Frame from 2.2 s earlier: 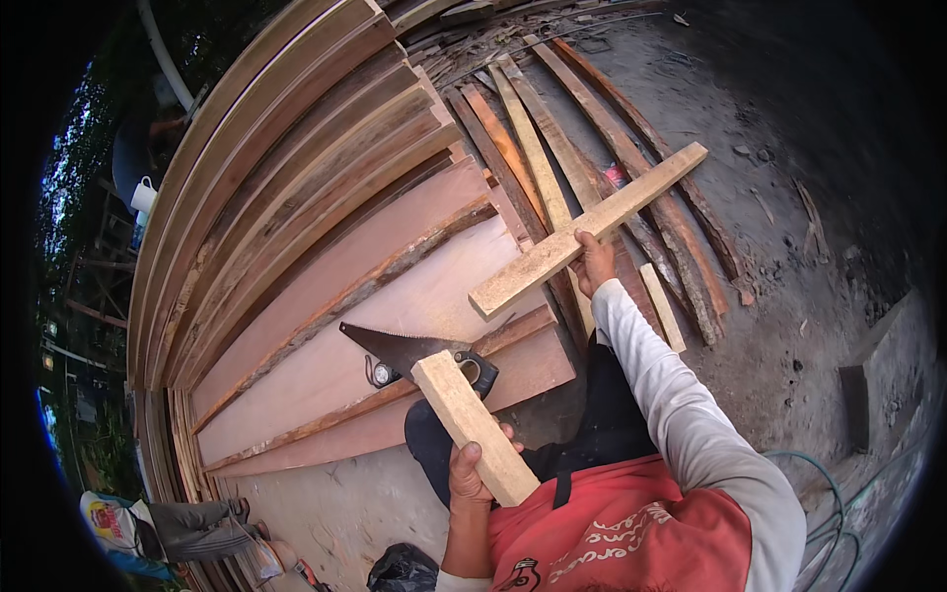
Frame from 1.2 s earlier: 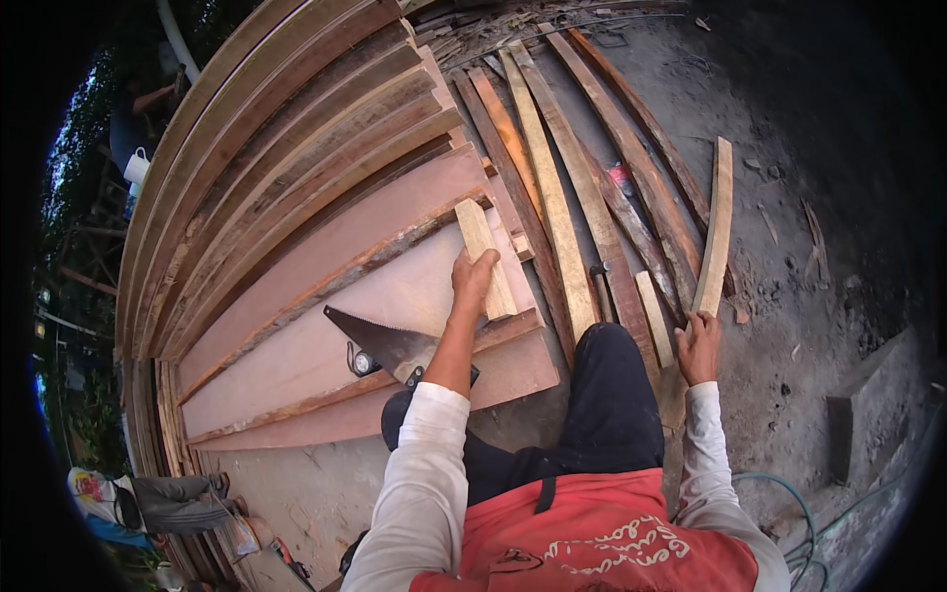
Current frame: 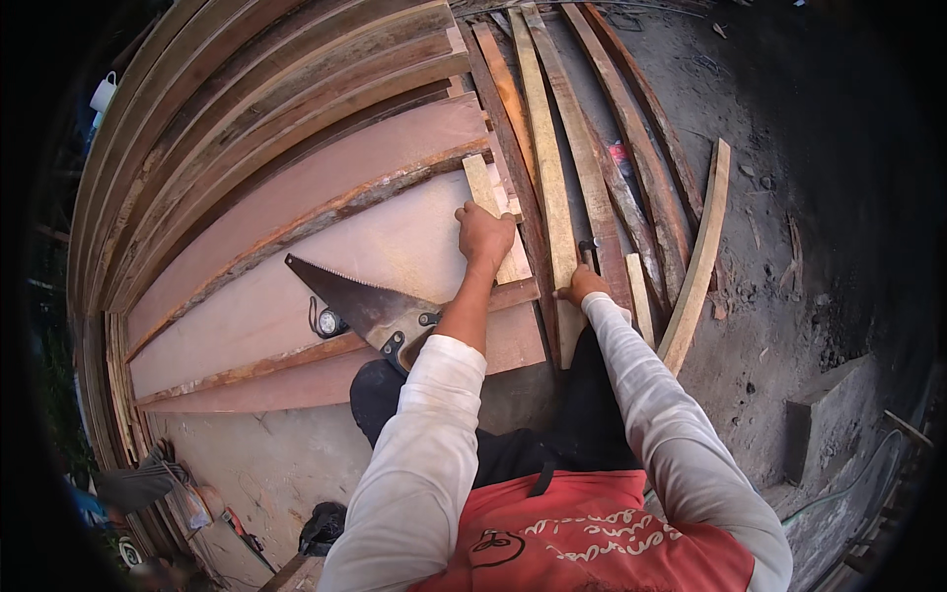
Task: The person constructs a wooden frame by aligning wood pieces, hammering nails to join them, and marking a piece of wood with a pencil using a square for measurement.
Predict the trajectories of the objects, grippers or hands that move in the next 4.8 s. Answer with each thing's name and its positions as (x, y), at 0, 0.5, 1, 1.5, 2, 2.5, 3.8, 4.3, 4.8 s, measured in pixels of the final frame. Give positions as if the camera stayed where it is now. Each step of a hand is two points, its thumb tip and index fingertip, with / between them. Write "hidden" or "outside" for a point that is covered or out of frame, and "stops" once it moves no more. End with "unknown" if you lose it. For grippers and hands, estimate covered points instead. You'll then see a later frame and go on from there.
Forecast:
wooden-handled hammer: (590, 260) (590, 260) (595, 271) (599, 272) (572, 232) (462, 247) (505, 331) stops
left hand: (506, 218)/(472, 211) (487, 240)/(480, 234) (477, 280)/(473, 274) (508, 273)/(494, 272) (530, 250)/(492, 237) (505, 249)/(481, 242) (502, 206)/(460, 188) stops
right hand: (553, 292)/(581, 275) (558, 302)/(583, 270) (597, 293)/(613, 279) (596, 287)/(611, 283) (590, 211)/(584, 206) (444, 228)/(446, 231) (477, 334)/(484, 304) (477, 346)/(484, 309) (477, 346)/(481, 312)

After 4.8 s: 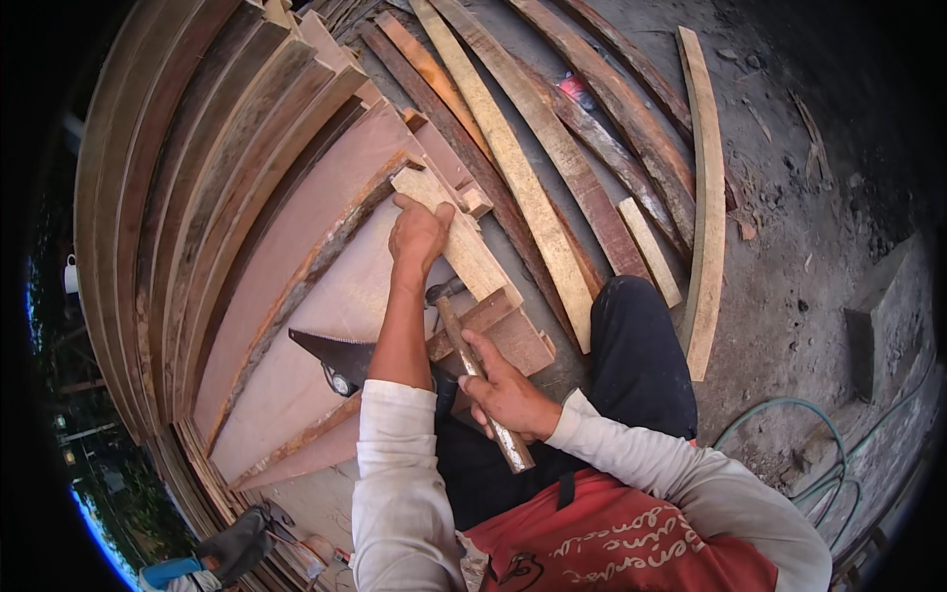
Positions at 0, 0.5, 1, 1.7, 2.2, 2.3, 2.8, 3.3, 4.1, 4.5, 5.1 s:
wooden-handled hammer: (478, 374) (481, 375) (554, 377) (403, 290) (411, 285) (407, 278) (550, 293) (511, 366) (510, 384) (483, 368) (538, 378)
left hand: (445, 207)/(404, 208) (444, 208)/(403, 208) (435, 207)/(416, 209) (463, 233)/(422, 245) (478, 235)/(427, 245) (473, 235)/(421, 245) (461, 213)/(428, 223) (448, 207)/(421, 212) (458, 202)/(416, 214) stops
right hand: (465, 380)/(465, 336) (467, 386)/(464, 341) (552, 394)/(535, 339) (384, 275)/(383, 256) (393, 274)/(393, 253) (393, 264)/(397, 239) (550, 321)/(545, 262) (529, 393)/(515, 341) (512, 409)/(498, 366) (470, 385)/(472, 328) (544, 413)/(527, 354)

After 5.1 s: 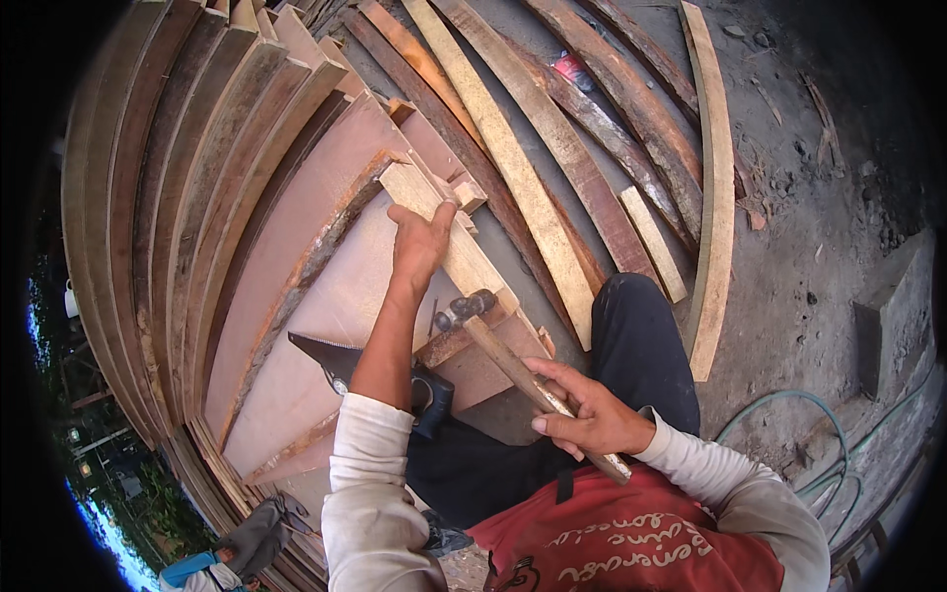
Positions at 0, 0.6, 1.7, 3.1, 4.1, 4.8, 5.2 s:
wooden-handled hammer: (536, 389) (418, 271) (468, 218) (472, 238) (539, 307) (616, 272) (624, 243)
metal nail: (434, 315) hidden hidden hidden hidden (414, 357) (346, 185)
left hand: (450, 201)/(409, 214) (467, 233)/(431, 236) (459, 226)/(435, 225) (387, 451)/(387, 434) (526, 391)/(527, 386) (443, 377)/(452, 377) (372, 213)/(381, 216)
right hand: (541, 426)/(525, 363) (394, 274)/(397, 245) (478, 239)/(493, 218) (479, 275)/(489, 233) (521, 357)/(550, 326) (592, 258)/(604, 275) (604, 225)/(613, 246)

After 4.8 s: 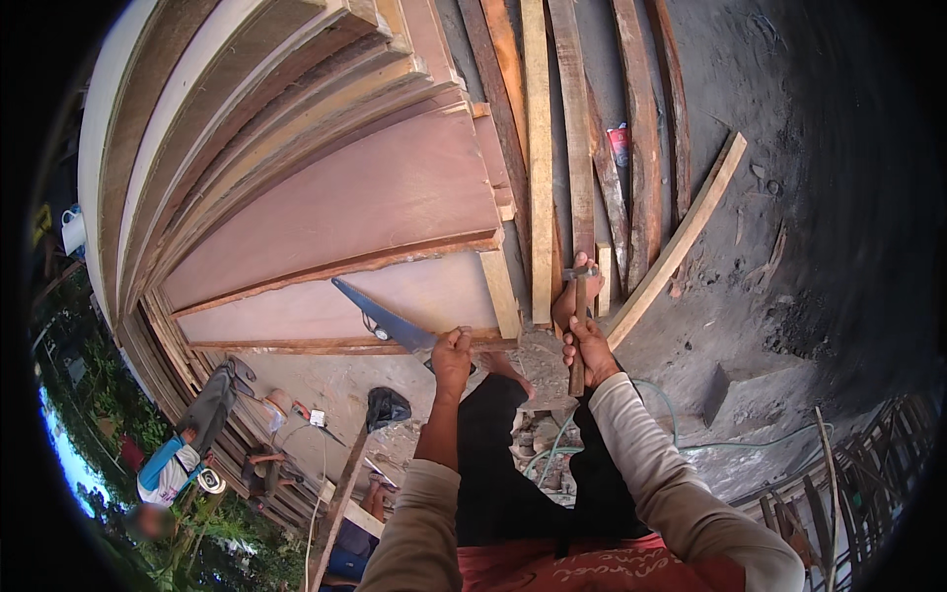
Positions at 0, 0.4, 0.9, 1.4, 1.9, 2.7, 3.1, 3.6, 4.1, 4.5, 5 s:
wooden-handled hammer: (579, 326) (589, 320) (583, 262) (537, 229) (519, 202) (522, 209) (524, 212) (520, 220) (527, 206) (528, 202) (530, 110)
metal nail: (465, 332) (458, 235) (477, 214) (481, 219) (485, 215) (488, 215) (487, 217) (486, 227) stops
left hand: (468, 336)/(470, 334) (459, 240)/(460, 238) (481, 219)/(481, 221) (483, 218)/(486, 221) (489, 218)/(489, 219) (496, 222)/(494, 220) (495, 218)/(494, 218) (458, 238)/(455, 236) (461, 243)/(459, 244) stops
right hand: (572, 316)/(572, 321) (584, 310)/(583, 315) (579, 277)/(583, 254) (533, 234)/(542, 214) (510, 202)/(520, 183) (521, 206)/(530, 194) (518, 200)/(529, 186) (516, 201)/(526, 184) (518, 206)/(532, 200) (517, 199)/(534, 198) (518, 128)/(534, 139)

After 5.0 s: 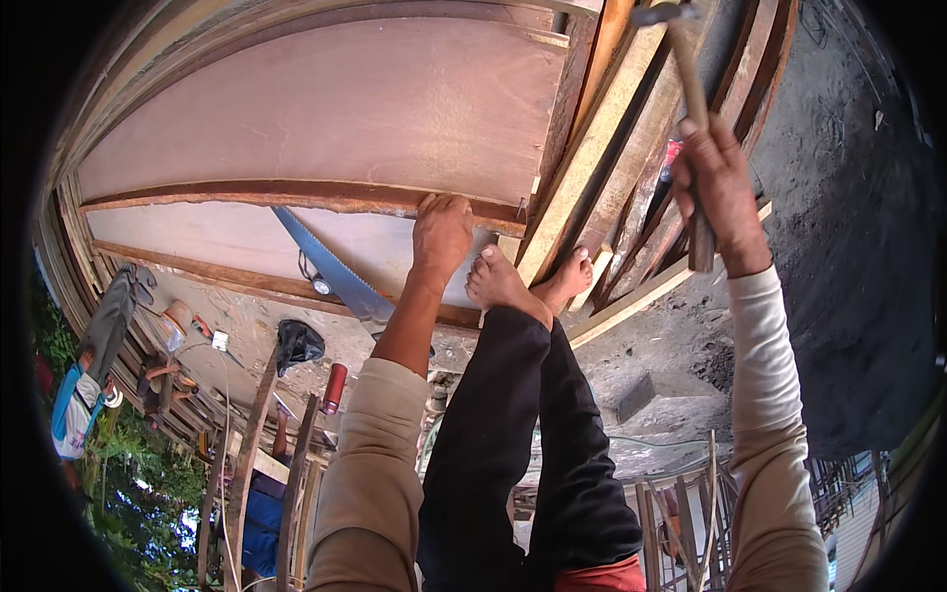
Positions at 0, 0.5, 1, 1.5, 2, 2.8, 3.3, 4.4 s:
wooden-handled hammer: (697, 130) (652, 148) (593, 251) (628, 247) (707, 126) (688, 164) (607, 214) (594, 380)
right hand: (672, 140)/(672, 159) (632, 173)/(646, 176) (611, 239)/(625, 238) (636, 246)/(648, 253) (687, 148)/(682, 173) (658, 176)/(660, 193) (608, 228)/(622, 226) (591, 382)/(588, 393)

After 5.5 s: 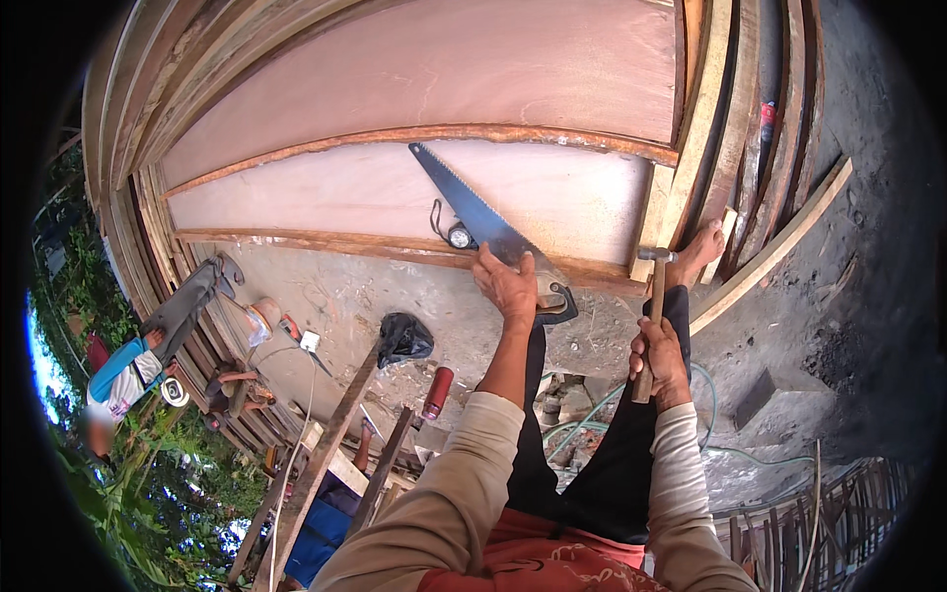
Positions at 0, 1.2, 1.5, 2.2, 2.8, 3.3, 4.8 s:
wooden-handled hammer: (653, 323) (655, 326) (645, 327) (589, 346) (565, 383) (564, 363) (584, 351)
hand saw: (496, 237) (397, 190) (419, 185) (419, 185) (419, 185) (419, 185) hidden
metal nail: hidden hidden hidden (502, 251) (575, 304) (596, 277) (602, 264)
left hand: (526, 253)/(490, 238) (403, 203)/(405, 204) (466, 218)/(453, 225) (503, 254)/(501, 251) (576, 305)/(574, 305) (595, 285)/(594, 277) (611, 262)/(601, 255)
right hand: (645, 319)/(645, 326) (645, 322)/(644, 326) (635, 322)/(636, 325) (584, 346)/(577, 344) (571, 377)/(560, 377) (570, 361)/(561, 355) (588, 355)/(581, 343)

